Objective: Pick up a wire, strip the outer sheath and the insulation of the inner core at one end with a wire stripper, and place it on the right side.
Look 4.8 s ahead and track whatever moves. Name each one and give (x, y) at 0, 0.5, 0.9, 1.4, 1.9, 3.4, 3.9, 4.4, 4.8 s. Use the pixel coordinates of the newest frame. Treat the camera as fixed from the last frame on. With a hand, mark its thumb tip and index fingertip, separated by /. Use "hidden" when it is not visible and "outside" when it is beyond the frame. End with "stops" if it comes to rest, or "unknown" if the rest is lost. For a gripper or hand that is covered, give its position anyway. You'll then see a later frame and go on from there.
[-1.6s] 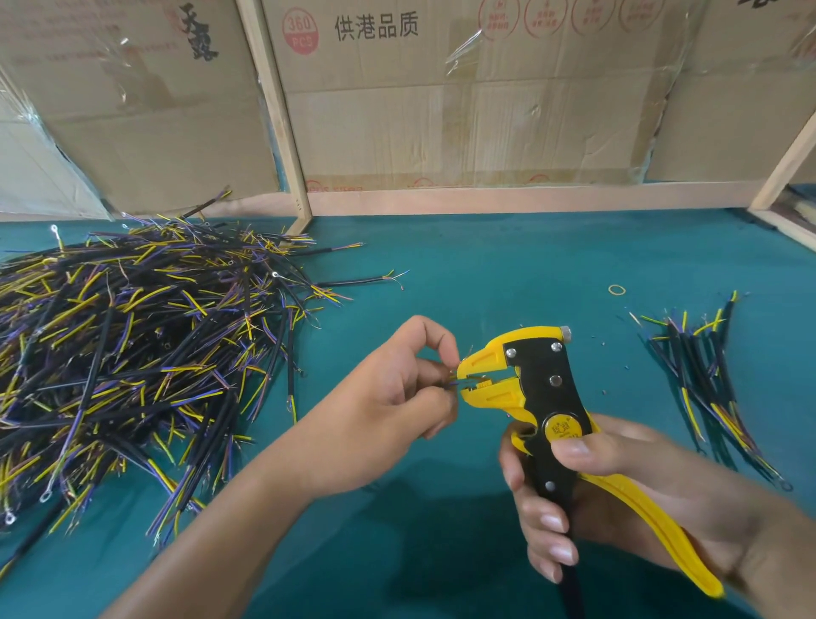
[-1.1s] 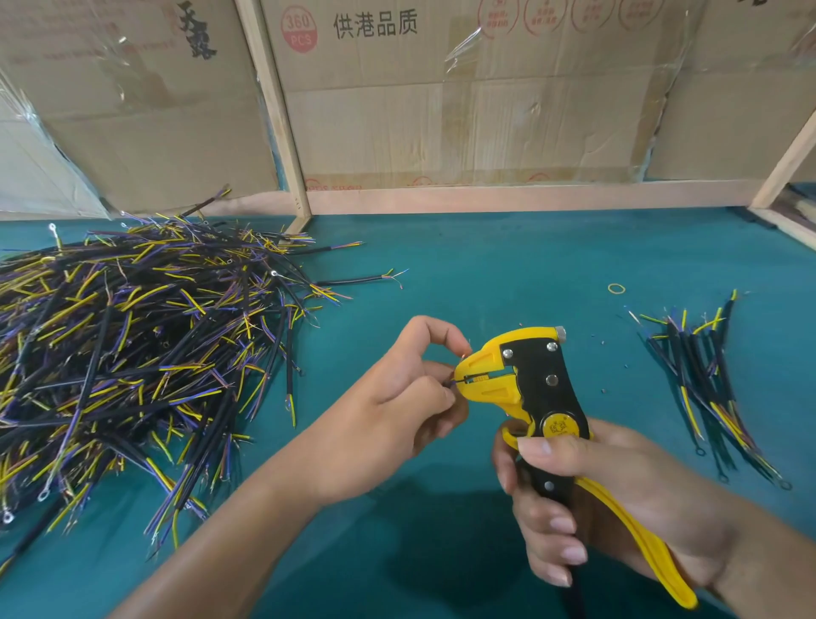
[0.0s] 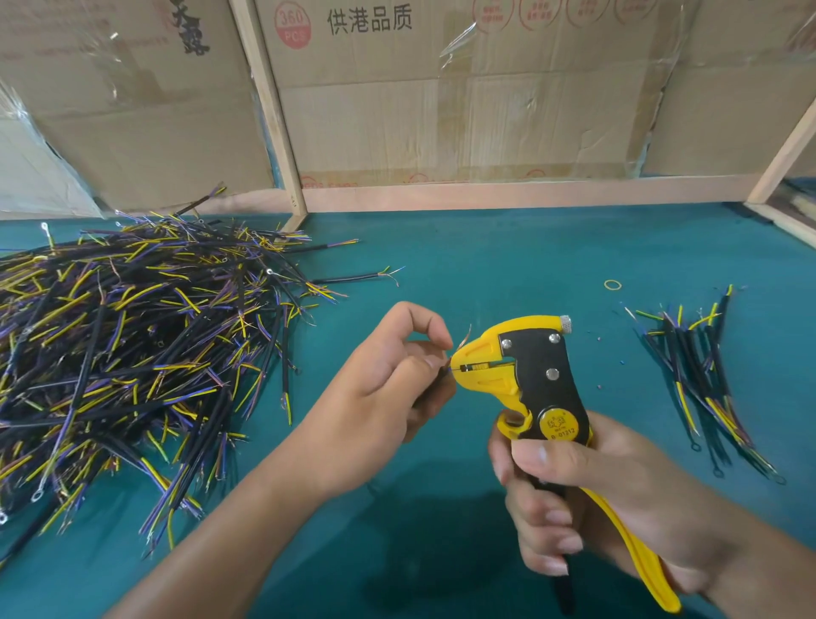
yellow and black wire stripper: (557, 424) (552, 415) (556, 413) (561, 411) (569, 392) hidden (475, 331) (491, 341) (483, 344)
short black wire with colored cores: (286, 355) (286, 355) (286, 355) (286, 355) (286, 355) (286, 355) (297, 353) (308, 351) (335, 331)
left hand: (430, 355)/(446, 352) (422, 352)/(436, 348) (435, 348)/(437, 337) (437, 349)/(443, 339) (428, 346)/(434, 336) unknown
right hand: (518, 471)/(503, 482) (513, 447)/(490, 467) (517, 444)/(492, 468) (516, 444)/(502, 469) (532, 422)/(505, 439) unknown

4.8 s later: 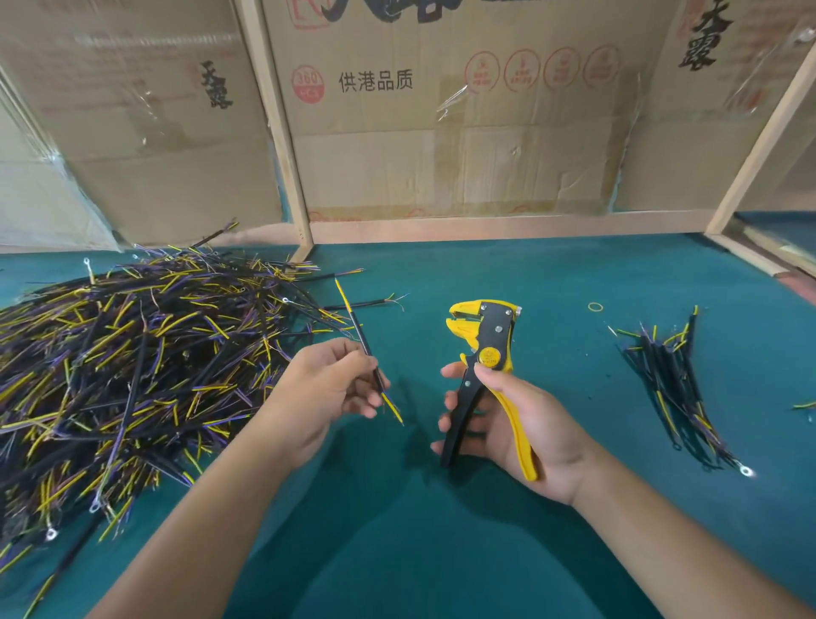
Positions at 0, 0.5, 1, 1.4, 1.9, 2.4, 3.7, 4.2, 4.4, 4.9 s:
yellow and black wire stripper: (490, 360) (486, 361) (484, 362) (484, 362) (485, 364) (489, 361) (508, 351) (504, 353) (509, 348) (496, 370)
short black wire with colored cores: (367, 350) (402, 363) (404, 366) (414, 364) (402, 365) (393, 358) (399, 411) (401, 421) (396, 412) (355, 367)
left hand: (372, 363)/(371, 371) (418, 381)/(397, 381) (412, 380)/(404, 369) (418, 390)/(410, 384) (428, 377)/(403, 382) (416, 351)/(401, 357) (425, 387)/(454, 384) (430, 388)/(453, 381) (418, 381)/(440, 372) (373, 354)/(405, 342)
right hand: (467, 369)/(434, 377) (462, 374)/(433, 381) (461, 377)/(432, 384) (462, 377)/(431, 382) (458, 381)/(439, 391) (451, 410)/(437, 381) (469, 392)/(454, 368) (466, 394)/(450, 369) (476, 383)/(459, 368) (485, 407)/(458, 412)

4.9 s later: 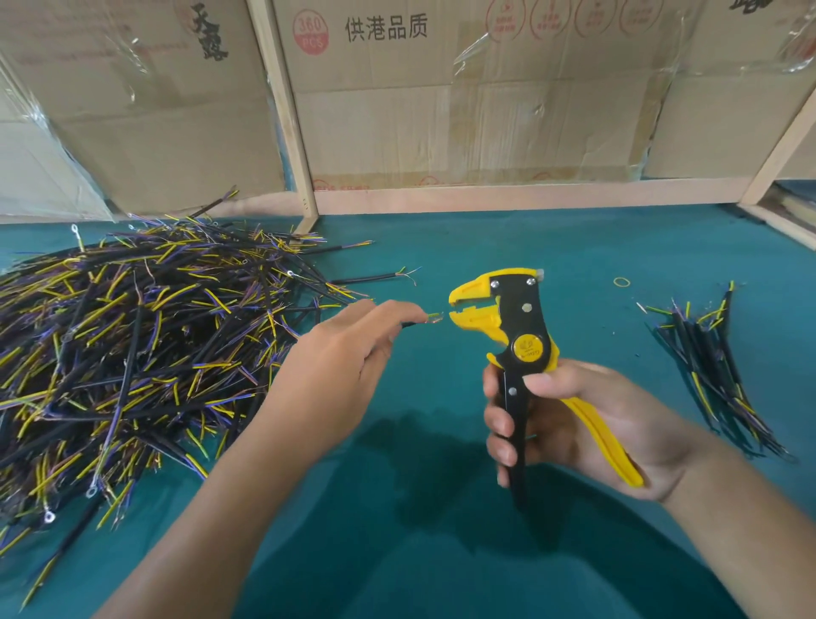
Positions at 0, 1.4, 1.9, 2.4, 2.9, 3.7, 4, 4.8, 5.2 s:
yellow and black wire stripper: (528, 348) (525, 365) (536, 353) (518, 364) (500, 370) (520, 362) (514, 369) (527, 358) (565, 325)
short black wire with colored cores: (372, 345) (374, 339) (361, 333) (368, 338) (373, 339) (378, 341) (377, 338) (382, 347) (353, 338)
left hand: (388, 331)/(423, 318) (383, 330)/(433, 310) (370, 322)/(413, 301) (385, 328)/(421, 308) (406, 327)/(415, 314) (406, 324)/(424, 317) (404, 321)/(416, 311) (413, 330)/(425, 334) (384, 313)/(395, 312)
right hand: (516, 390)/(483, 395) (517, 407)/(480, 411) (527, 392)/(487, 398) (507, 410)/(471, 406) (483, 414)/(453, 405) (494, 404)/(485, 411) (479, 409)/(489, 425) (480, 398)/(521, 427) (516, 356)/(529, 371)

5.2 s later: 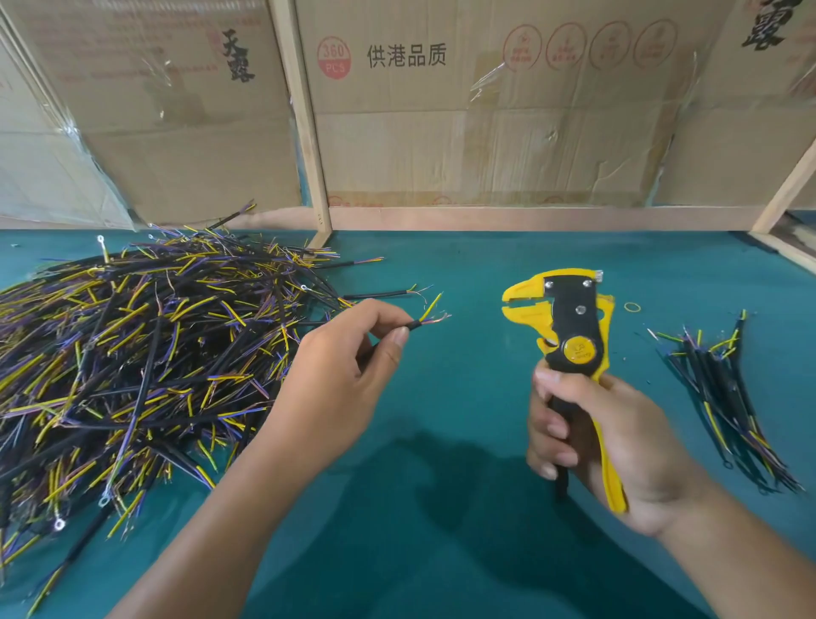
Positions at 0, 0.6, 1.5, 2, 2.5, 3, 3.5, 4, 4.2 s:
yellow and black wire stripper: (579, 352) (546, 371) (553, 363) (562, 362) (554, 368) (559, 368) (547, 374) (563, 368) (563, 368)
short black wire with colored cores: (367, 356) (373, 364) (428, 413) (428, 410) (431, 414) (440, 427) (438, 420) (433, 413) (428, 413)
left hand: (399, 332)/(410, 332) (418, 343)/(427, 344) (481, 408)/(487, 413) (476, 401)/(482, 413) (477, 412)/(475, 422) (490, 403)/(490, 414) (493, 405)/(479, 410) (485, 398)/(477, 401) (482, 402)/(476, 398)
right hand: (529, 381)/(542, 397) (519, 407)/(491, 408) (498, 401)/(489, 376) (504, 398)/(499, 371) (502, 406)/(493, 373) (500, 404)/(495, 381) (493, 409)/(486, 392) (499, 401)/(500, 385) (501, 398)/(502, 386)

